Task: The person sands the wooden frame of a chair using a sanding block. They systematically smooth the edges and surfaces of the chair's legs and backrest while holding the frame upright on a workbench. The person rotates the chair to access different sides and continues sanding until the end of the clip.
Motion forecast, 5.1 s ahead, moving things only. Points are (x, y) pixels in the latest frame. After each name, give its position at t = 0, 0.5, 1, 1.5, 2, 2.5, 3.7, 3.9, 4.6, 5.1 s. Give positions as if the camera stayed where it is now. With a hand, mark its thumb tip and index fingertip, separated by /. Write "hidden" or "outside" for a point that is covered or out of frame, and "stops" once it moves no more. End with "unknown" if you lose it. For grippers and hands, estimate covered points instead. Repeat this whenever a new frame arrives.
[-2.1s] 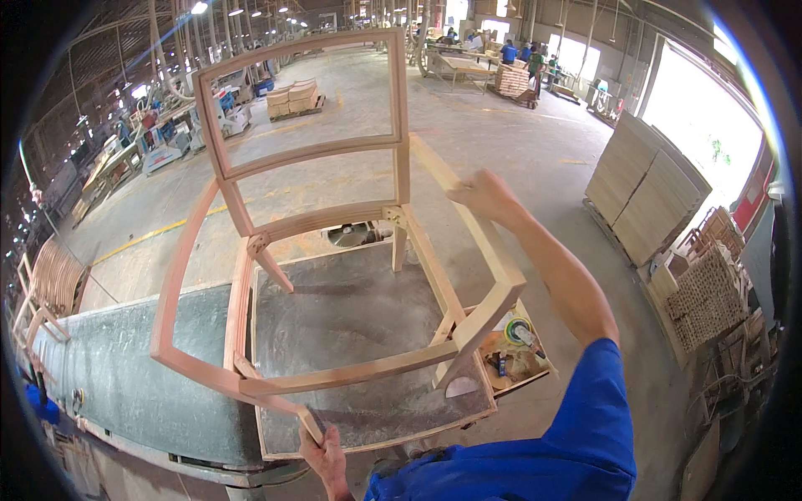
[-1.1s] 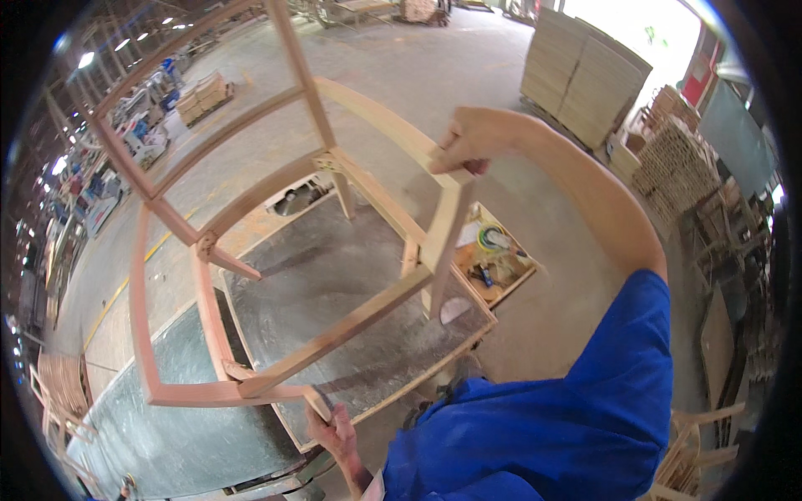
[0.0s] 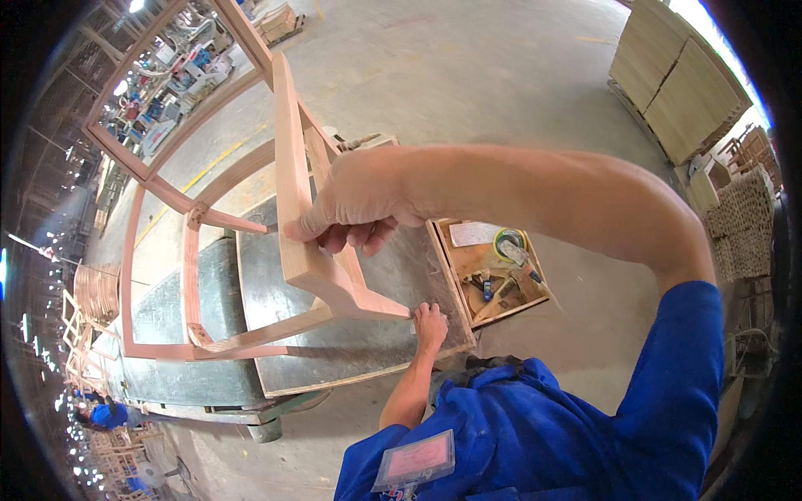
wooden armchair frame: (251, 200) (258, 166) (258, 166) (249, 156) (255, 154) (238, 172) (237, 171) (231, 171) (244, 162) (241, 162)
half-round sandpaper piece: (435, 322) (437, 327) (342, 217) (337, 233) (326, 220) (335, 218) (331, 182) (327, 203) (333, 203) (323, 178)
left hand: (447, 315)/(437, 302) (435, 318)/(423, 304) (257, 209)/(209, 175) (263, 183)/(254, 151) (268, 183)/(265, 155) (277, 189)/(263, 157) (359, 250)/(287, 242) (348, 251)/(287, 249) (345, 249)/(290, 243) (339, 283)/(292, 249)
right hand: (274, 244)/(313, 244) (406, 240)/(407, 217) (346, 217)/(340, 231) (321, 210)/(310, 223) (314, 205)/(302, 223) (314, 211)/(305, 239) (324, 180)/(315, 199) (323, 190)/(314, 205) (320, 206)/(313, 227) (317, 170)/(310, 189)

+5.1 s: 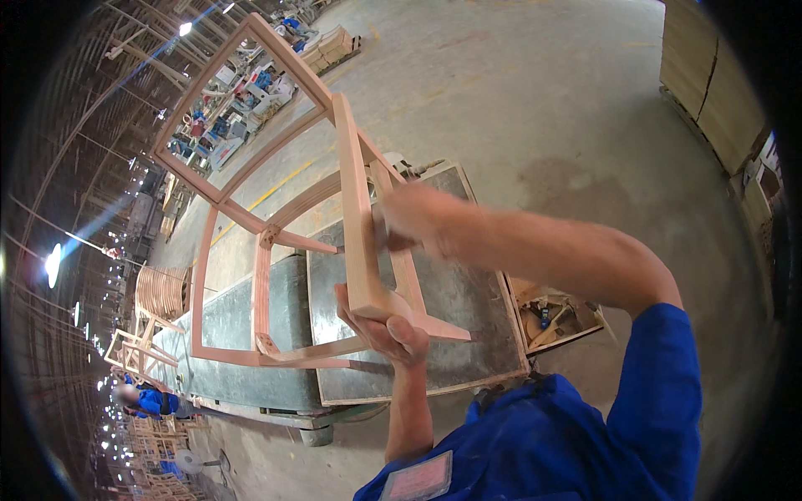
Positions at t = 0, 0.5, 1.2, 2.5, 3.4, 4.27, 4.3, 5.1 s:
wooden armchair frame: (307, 203) (302, 210) (307, 208) (287, 229) (287, 229) (297, 211) (299, 208) (308, 196)
half-round sandpaper piece: (380, 223) (371, 192) (327, 56) (345, 369) (345, 319) (384, 249) (388, 248) (393, 251)
left hand: (394, 314)/(354, 282) (394, 304)/(355, 282) (384, 297)/(338, 268) (339, 372)/(338, 353) (330, 322)/(334, 307) (342, 239)/(379, 230) (344, 241)/(379, 232) (352, 235)/(388, 231)
right hand: (374, 216)/(369, 231) (365, 175)/(364, 187) (339, 48)/(316, 62) (368, 210)/(376, 222) (366, 211)/(386, 220) (312, 187)/(322, 164) (313, 186)/(323, 163) (331, 143)/(341, 145)

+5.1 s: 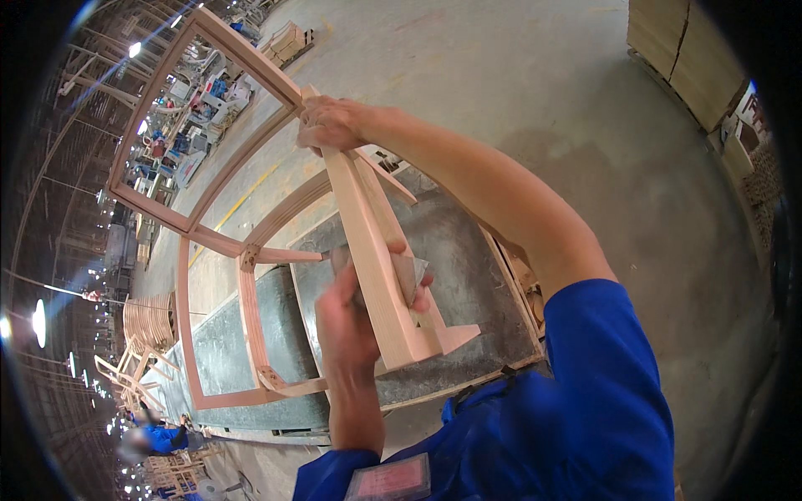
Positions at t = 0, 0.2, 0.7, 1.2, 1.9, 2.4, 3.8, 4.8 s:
wooden armchair frame: (286, 213) (287, 204) (284, 209) (285, 202) (287, 211) (279, 227) (287, 309) (246, 323)
half-round sandpaper piece: (407, 273) (412, 272) (400, 262) (359, 181) (395, 268) (364, 220) (380, 418) (372, 437)
left hand: (356, 262)/(396, 248) (355, 262)/(392, 247) (346, 243)/(380, 235) (335, 188)/(353, 169) (351, 244)/(378, 234) (322, 211)/(348, 199) (370, 422)/(367, 411) (365, 442)/(363, 435)
right hand: (304, 147)/(316, 146) (304, 140)/(317, 138) (303, 150)/(319, 151) (300, 139)/(318, 153) (301, 143)/(310, 152) (290, 157)/(301, 159) (420, 372)/(403, 321) (446, 346)/(430, 321)

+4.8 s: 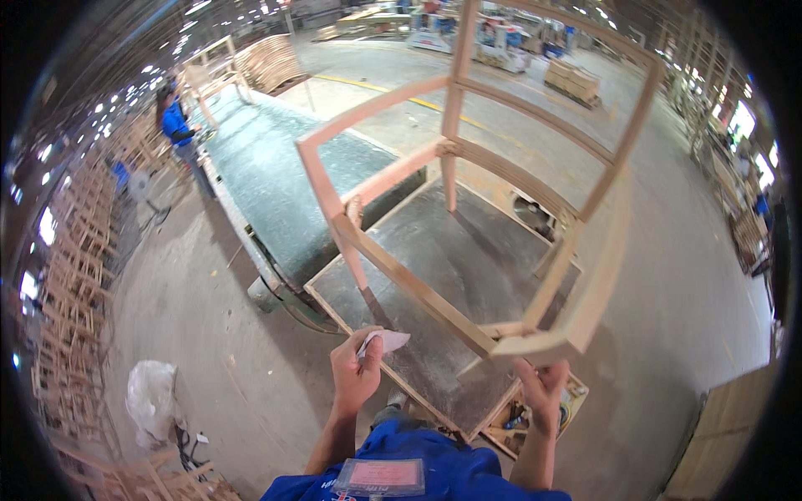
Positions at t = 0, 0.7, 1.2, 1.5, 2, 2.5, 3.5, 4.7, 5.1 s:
wooden armchair frame: (489, 188) (359, 128) (343, 109) (343, 109) (343, 109) (343, 109) (343, 109) (363, 111) (354, 109)
half-round sandpaper piece: (385, 342) (262, 239) (258, 239) (259, 238) (279, 233) (283, 225) (406, 144) (387, 140) (353, 140)
left hand: (378, 338)/(378, 332) (251, 237)/(257, 234) (250, 233)/(257, 232) (252, 231)/(258, 231) (270, 227)/(276, 226) (276, 222)/(280, 219) (296, 157)/(298, 144) (344, 164)/(346, 153) (337, 163)/(338, 150)
right hand: (517, 363)/(529, 341) (320, 167)/(334, 155) (345, 135)/(354, 149) (382, 104)/(375, 125) (361, 117)/(352, 133) (365, 121)/(359, 137) (400, 162)/(404, 158) (396, 138)/(390, 141) (363, 139)/(360, 146)

